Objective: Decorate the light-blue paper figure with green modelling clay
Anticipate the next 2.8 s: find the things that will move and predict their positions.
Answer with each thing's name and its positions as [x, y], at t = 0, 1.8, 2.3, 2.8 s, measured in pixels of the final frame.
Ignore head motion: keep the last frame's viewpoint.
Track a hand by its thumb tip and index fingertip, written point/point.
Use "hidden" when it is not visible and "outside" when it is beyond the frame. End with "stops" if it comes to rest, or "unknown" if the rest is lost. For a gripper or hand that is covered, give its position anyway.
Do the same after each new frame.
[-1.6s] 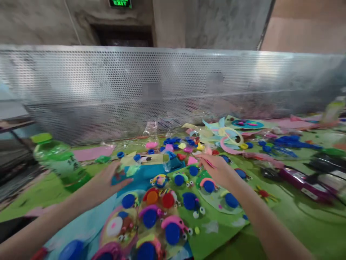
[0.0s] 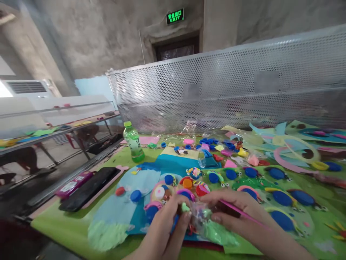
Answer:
green clay in clear plastic bag: [212, 227] [209, 242] [222, 194] [184, 154]
thin pink sculpting tool: [241, 212] [229, 227] [245, 193] hidden
left hand: [186, 211]/[193, 217] outside/[193, 243] [91, 243]/[87, 220] [97, 211]/[103, 201]
right hand: [208, 215]/[199, 206] [201, 239]/[193, 227] [217, 185]/[215, 180] [180, 152]/[182, 150]

